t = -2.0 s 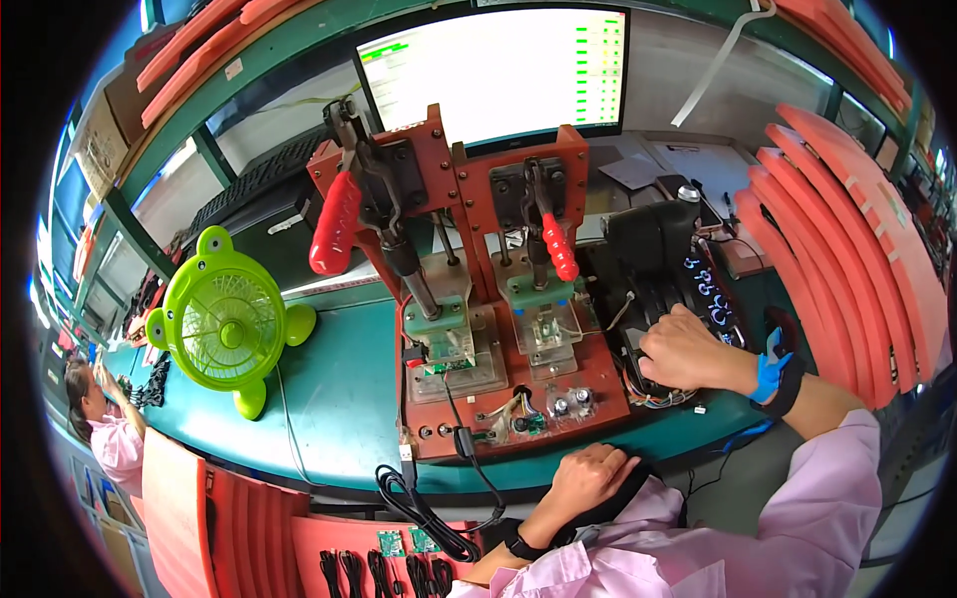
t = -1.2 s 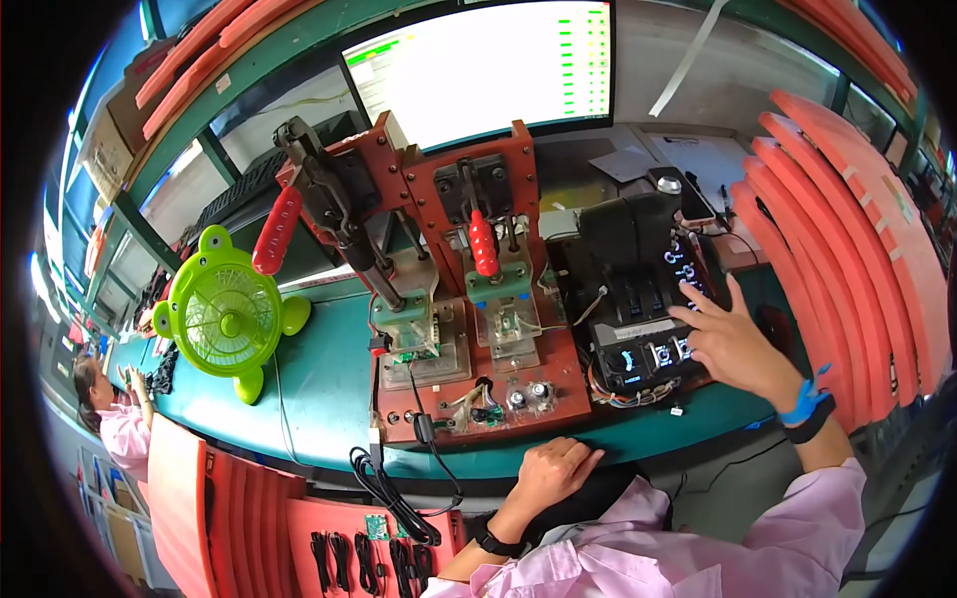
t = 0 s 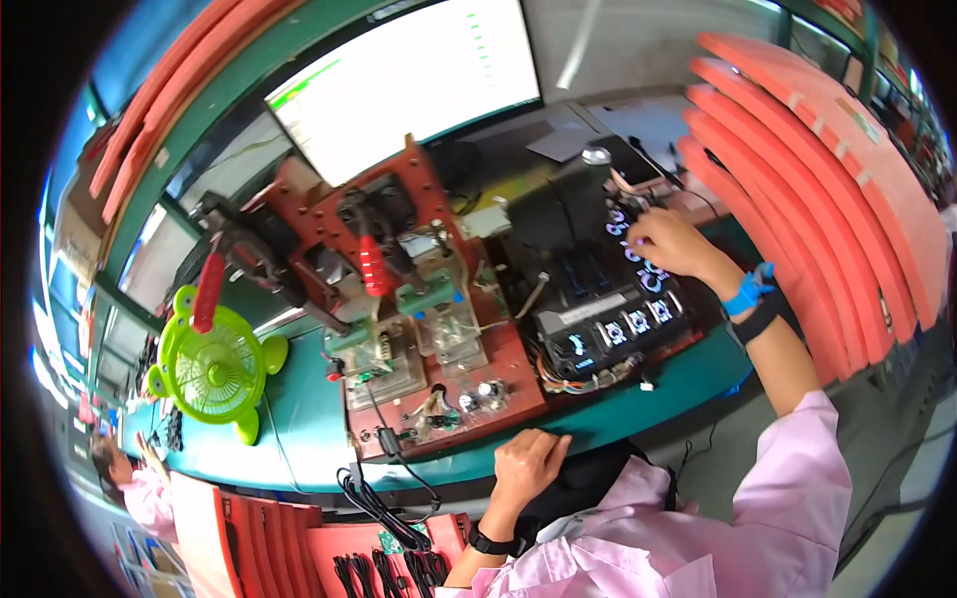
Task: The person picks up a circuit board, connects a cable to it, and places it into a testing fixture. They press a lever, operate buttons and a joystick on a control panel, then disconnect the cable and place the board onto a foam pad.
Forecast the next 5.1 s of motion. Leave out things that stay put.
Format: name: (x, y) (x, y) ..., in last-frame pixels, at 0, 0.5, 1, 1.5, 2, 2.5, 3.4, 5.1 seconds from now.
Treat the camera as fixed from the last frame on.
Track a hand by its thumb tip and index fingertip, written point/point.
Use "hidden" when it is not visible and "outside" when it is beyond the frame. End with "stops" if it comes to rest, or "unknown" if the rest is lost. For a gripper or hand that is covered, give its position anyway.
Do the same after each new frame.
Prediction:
black throttle joystick handle: (556, 214) (556, 214) (556, 214) (556, 214) (556, 225) (541, 212) (562, 218) (533, 218)
right hand: (637, 246)/(633, 242) (636, 246)/(637, 245) (626, 228)/(625, 223) (677, 190)/(683, 178) (488, 187)/(510, 178) (486, 205)/(514, 199) (553, 245)/(540, 181) (487, 213)/(503, 203)

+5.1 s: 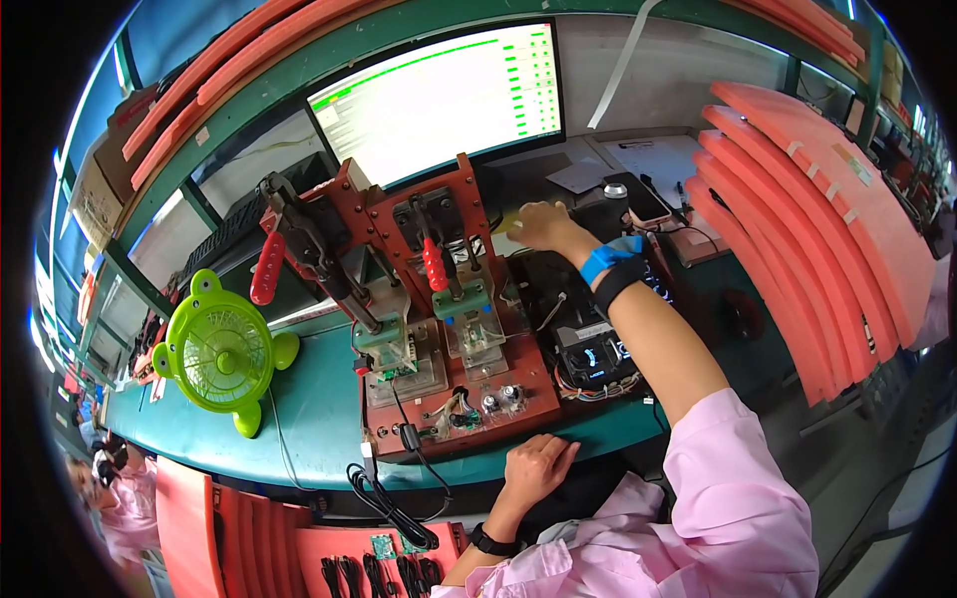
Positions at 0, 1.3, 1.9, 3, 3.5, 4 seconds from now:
black throttle joystick handle: (547, 236) (544, 204) (574, 229) stops
black and red computer mouse: (743, 314) (743, 314) (749, 289) (740, 305) stops
left hand: (577, 446)/(564, 452) (580, 435)/(568, 443) (579, 416)/(569, 424) (574, 439)/(566, 447) stops
right hand: (509, 227)/(523, 220) (532, 184)/(536, 191) (736, 292)/(748, 274) (740, 309)/(744, 292) stops

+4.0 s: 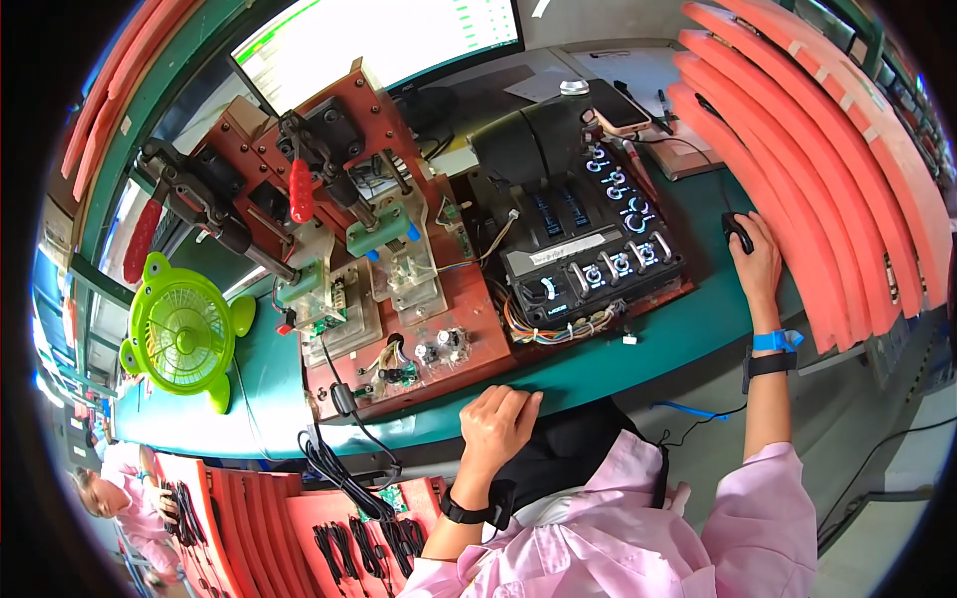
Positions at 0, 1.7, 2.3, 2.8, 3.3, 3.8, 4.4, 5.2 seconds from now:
green circuit board with black cable: (323, 321) (323, 321) (323, 321) (323, 321) (323, 321) (323, 321) (352, 349) (384, 334)
black and red computer mouse: (737, 232) (734, 239) (734, 236) (734, 233) (738, 243) (738, 307) (738, 307) hidden
left hand: (535, 395)/(525, 405) (537, 405)/(525, 416) (537, 405)/(525, 416) (535, 402)/(525, 410) (545, 430)/(533, 437) unknown

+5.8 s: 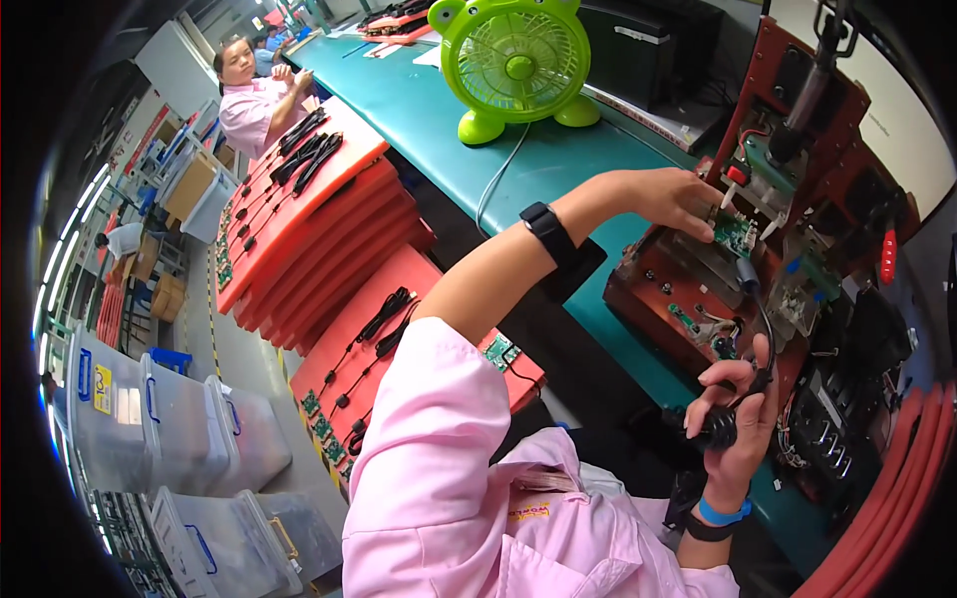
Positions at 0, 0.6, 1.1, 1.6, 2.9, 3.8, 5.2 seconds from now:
green circuit board with black cable: (733, 233) (564, 363) (550, 405) (458, 368) (442, 306) (455, 280) (455, 280)
left hand: (710, 245)/(724, 216) (512, 409)/(509, 364) (472, 552)/(485, 539) (384, 482)/(370, 470) (372, 410)/(365, 391) (364, 394)/(357, 376) (502, 264)/(505, 255)
right hand: (752, 405)/(746, 336) (527, 509)/(514, 499) (478, 463)/(459, 460) (442, 398)/(442, 391) (463, 301)/(467, 286) (477, 334)/(478, 306) unknown

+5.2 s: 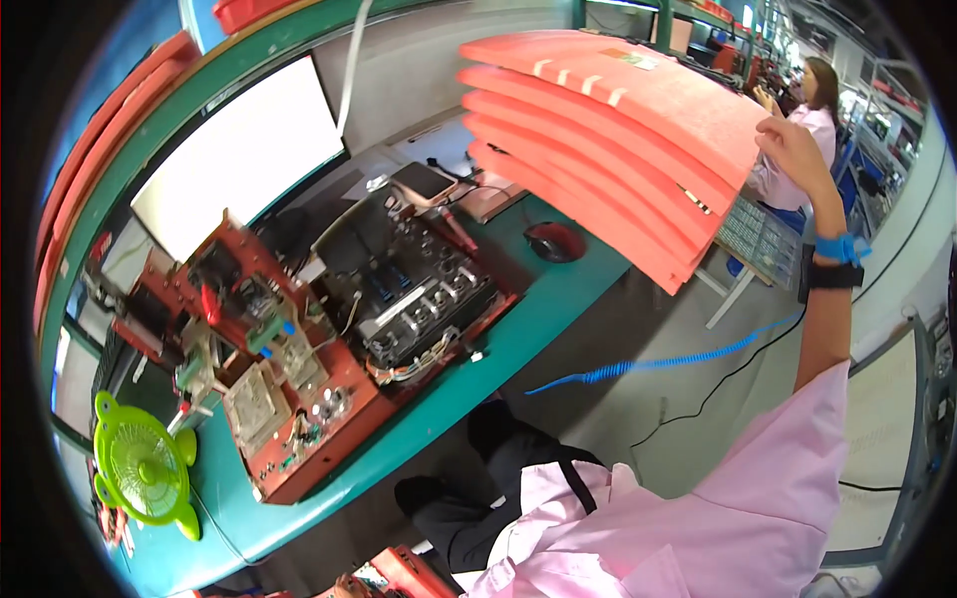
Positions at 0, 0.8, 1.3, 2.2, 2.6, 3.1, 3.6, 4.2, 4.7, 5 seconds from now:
green circuit board with black cable: hidden (714, 79) (720, 21) outside (318, 533) (296, 547) (273, 488) (283, 427) stops
left hand: (343, 572)/(336, 568) (367, 515)/(365, 519) (412, 571)/(404, 579) outside (352, 562)/(339, 552) (321, 564)/(277, 511) (275, 514)/(246, 474) (268, 456)/(260, 446) (268, 457)/(266, 429) (245, 461)/(245, 440)
right hand: (759, 140)/(759, 129) (729, 86)/(733, 79) (728, 36)/(726, 28) (570, 468)/(499, 449) (448, 577)/(416, 569) (367, 578)/(398, 589) (374, 573)/(378, 564) (354, 565)/(323, 542) (354, 568)/(322, 547) (372, 551)/(349, 535)

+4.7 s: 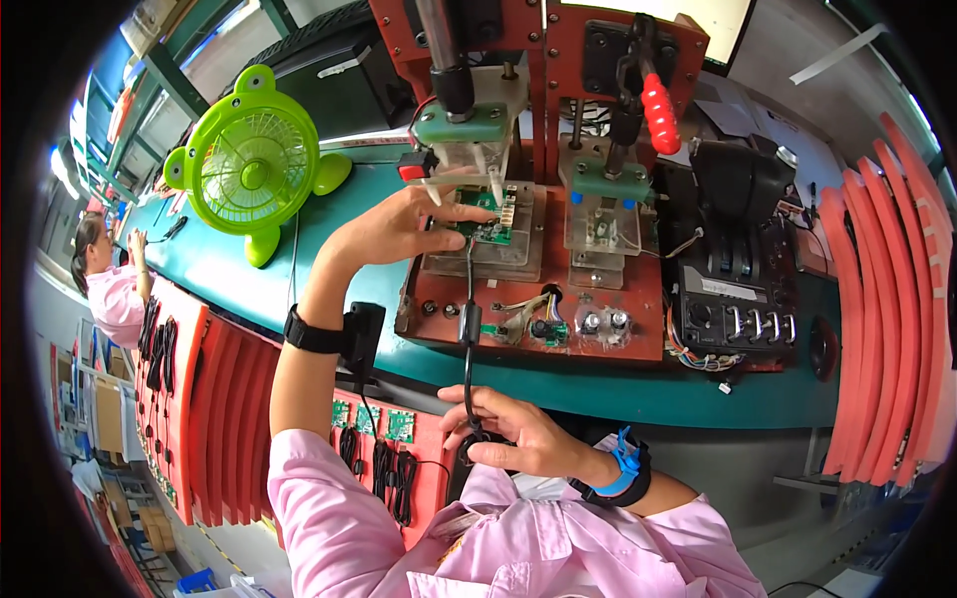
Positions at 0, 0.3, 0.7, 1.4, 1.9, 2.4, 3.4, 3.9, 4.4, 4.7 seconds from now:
green circuit board with black cable: (484, 215) (493, 212) (474, 228) (474, 229) (492, 235) (501, 238) (498, 212) (472, 201) stops
left hand: (463, 244)/(494, 212) (443, 235)/(464, 208) unknown
right hand: (471, 457)/(443, 397) (485, 431)/(466, 387) (500, 462)/(480, 440) (475, 459)/(476, 443) (458, 464)/(438, 431) (460, 453)/(443, 420) (472, 460)/(450, 437) (419, 477)/(420, 466) (418, 489)/(412, 475) (423, 491)/(416, 478)

